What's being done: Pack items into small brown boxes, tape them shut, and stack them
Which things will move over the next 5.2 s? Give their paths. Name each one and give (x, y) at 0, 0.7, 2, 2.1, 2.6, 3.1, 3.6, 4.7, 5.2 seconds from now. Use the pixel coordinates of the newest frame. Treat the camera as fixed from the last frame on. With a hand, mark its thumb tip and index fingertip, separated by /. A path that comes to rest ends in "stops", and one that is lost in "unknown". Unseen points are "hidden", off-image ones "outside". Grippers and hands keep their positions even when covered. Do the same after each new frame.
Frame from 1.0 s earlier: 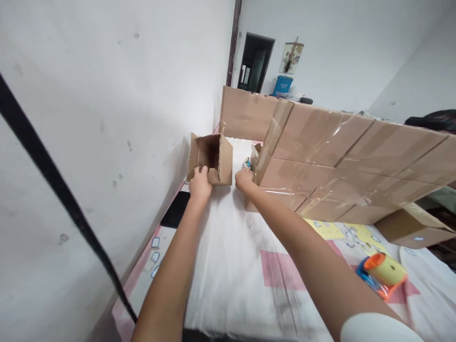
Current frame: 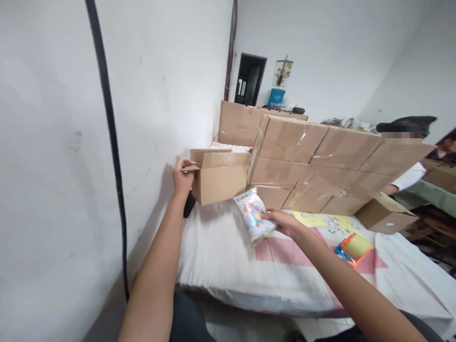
small brown cardboard box with clear tape on its flaps: (219, 177) (276, 247) (303, 248) (303, 243) (307, 250) (300, 245) (303, 248) (299, 252) (319, 263)
white and blue snack bag: (254, 215) (377, 182) (309, 243) (309, 243) (309, 243) hidden hidden hidden hidden
orange and blue tape dispenser: (353, 250) (353, 250) (353, 250) (353, 250) (353, 250) (353, 250) (353, 250) (355, 256) (358, 259)
left hand: (191, 171)/(195, 164) (238, 229)/(239, 230) (269, 221)/(261, 205) (274, 226)/(265, 207) (269, 224)/(276, 230) (276, 237)/(281, 239) (276, 238)/(281, 243) (277, 251)/(299, 244) unknown
right hand: (255, 217)/(254, 213) (376, 206)/(364, 192) (338, 231)/(337, 223) (324, 238)/(326, 217) (342, 259)/(330, 229) (326, 247)/(323, 224) (329, 250)/(329, 223) (355, 243)/(364, 242) (353, 247)/(357, 246)

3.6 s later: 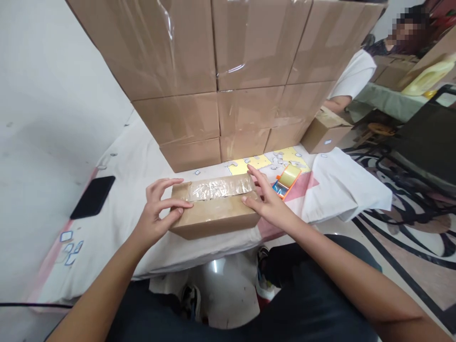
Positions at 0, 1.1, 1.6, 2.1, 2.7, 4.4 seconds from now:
small brown cardboard box with clear tape on its flaps: (215, 204) (213, 210) (217, 217) (224, 228) stops
orange and blue tape dispenser: (286, 181) (281, 187) (284, 187) (284, 191) (313, 234) (318, 206)
left hand: (180, 206)/(190, 208) (185, 219)/(202, 205) unknown
right hand: (243, 197)/(247, 166) (285, 175)/(297, 169) (284, 179)/(292, 175) (285, 186)/(283, 184) (376, 237)/(330, 234) unknown

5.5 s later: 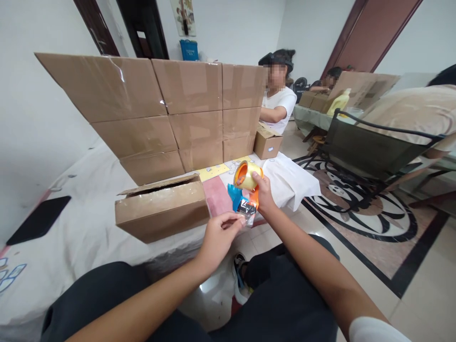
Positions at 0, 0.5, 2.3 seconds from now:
orange and blue tape dispenser: (245, 188) (246, 194) (236, 193)
left hand: (247, 220)/(246, 220) (255, 233)/(257, 236) (225, 212)/(221, 222)
right hand: (252, 172)/(248, 178) (269, 173)/(257, 186) (248, 168)/(242, 173)

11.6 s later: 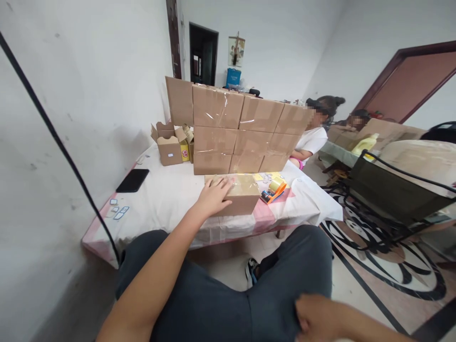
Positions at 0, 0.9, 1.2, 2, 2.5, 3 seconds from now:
left hand: (232, 200)/(234, 180) (237, 179)/(239, 178) (236, 178)/(236, 183) (240, 188)/(235, 187) (235, 190)/(236, 186) (234, 191)/(236, 188)

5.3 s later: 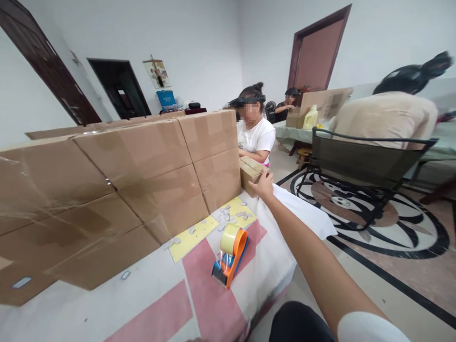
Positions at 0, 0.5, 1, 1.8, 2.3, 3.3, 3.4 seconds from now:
small brown cardboard box with notched flaps and white sticker: (21, 277) (21, 277) outside outside outside outside outside
yellow snack carton with red logo: (38, 262) (38, 262) (41, 253) outside outside hidden (67, 299)
right hand: (249, 182)/(264, 169) (215, 189)/(217, 178) (12, 286)/(49, 249) unknown

